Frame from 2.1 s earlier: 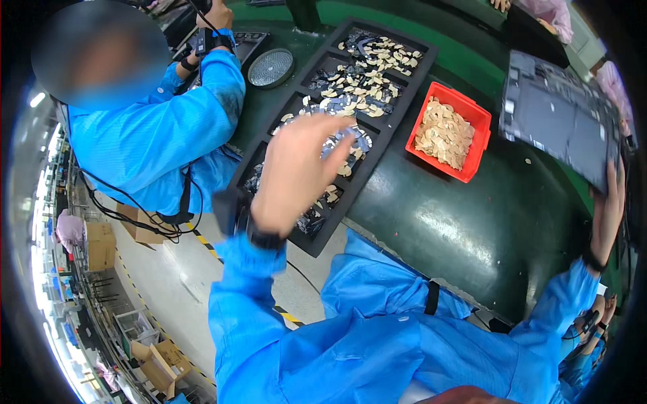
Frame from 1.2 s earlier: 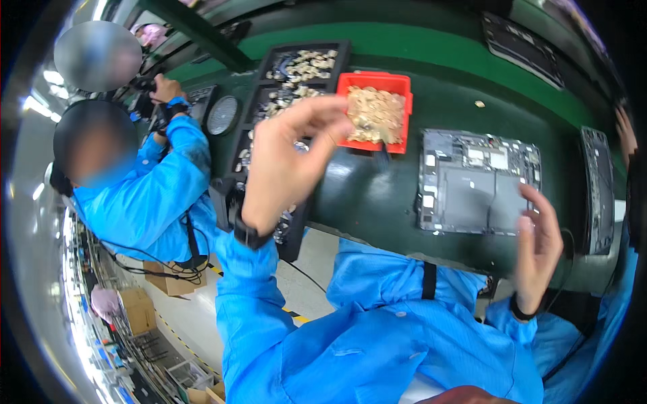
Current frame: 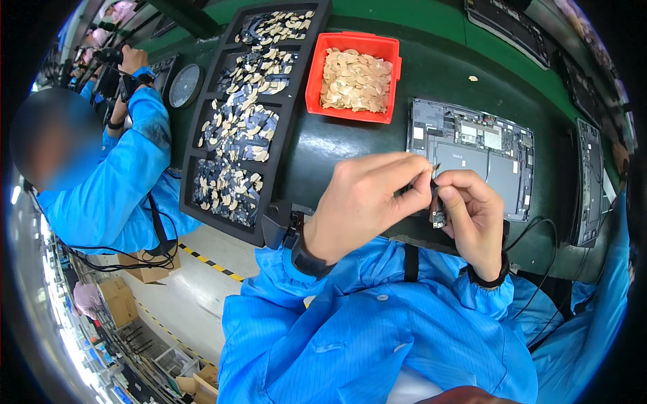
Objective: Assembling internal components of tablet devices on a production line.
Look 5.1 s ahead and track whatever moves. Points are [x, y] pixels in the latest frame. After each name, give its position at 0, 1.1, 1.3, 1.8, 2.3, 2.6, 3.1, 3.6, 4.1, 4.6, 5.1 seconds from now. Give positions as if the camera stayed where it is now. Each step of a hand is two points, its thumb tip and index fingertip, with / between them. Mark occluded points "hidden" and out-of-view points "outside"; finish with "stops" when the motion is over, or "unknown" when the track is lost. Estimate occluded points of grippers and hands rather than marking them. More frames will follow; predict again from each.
open tablet chassis: [471, 159] [471, 159] [471, 159] [471, 159] [471, 159] [471, 159] [471, 159] [471, 159] [473, 162] [455, 204] [452, 205]
black flex cable: [436, 200] [433, 175] [437, 171] [440, 164] [442, 157] [449, 175] [431, 179] [436, 148] [488, 218] [515, 268] [496, 201]
left hand: [422, 181]/[423, 170] [420, 173]/[422, 163] [420, 167]/[423, 156] [438, 159]/[442, 131] [424, 137]/[422, 116] [430, 191]/[447, 169] [409, 170]/[416, 162] [437, 166]/[430, 160] [487, 195]/[495, 167] [482, 203]/[498, 184] [474, 206]/[491, 189]
right hand: [441, 190]/[432, 184] [443, 182]/[434, 174] [445, 175]/[435, 169] [451, 169]/[444, 155] [440, 181]/[433, 172] [439, 187]/[432, 174] [433, 196]/[425, 181] [448, 172]/[444, 150] [529, 223]/[528, 203] [522, 252]/[520, 251] [504, 195]/[500, 195]

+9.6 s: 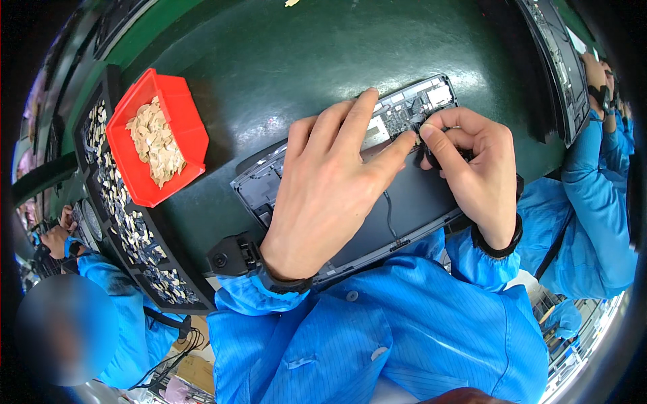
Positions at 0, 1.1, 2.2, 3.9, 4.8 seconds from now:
left hand: [386, 169]/[405, 136] [386, 159]/[403, 129] [434, 168]/[445, 154] [354, 222]/[356, 208] [240, 292]/[223, 289]
right hand: [429, 130]/[426, 136] [454, 129]/[450, 122] [477, 123]/[470, 111] unknown

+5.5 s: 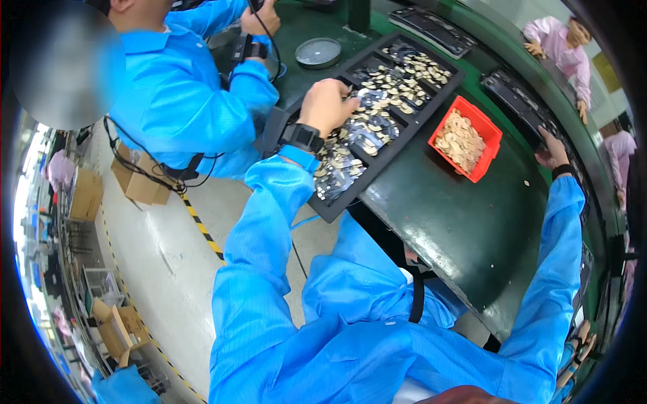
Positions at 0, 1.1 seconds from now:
open tablet chassis: [520, 106] [509, 244]
black flex cable: [356, 97] [446, 229]
left hand: [355, 102]/[343, 95] [418, 223]/[434, 207]
right hand: [539, 127]/[541, 136] [536, 291]/[542, 281]

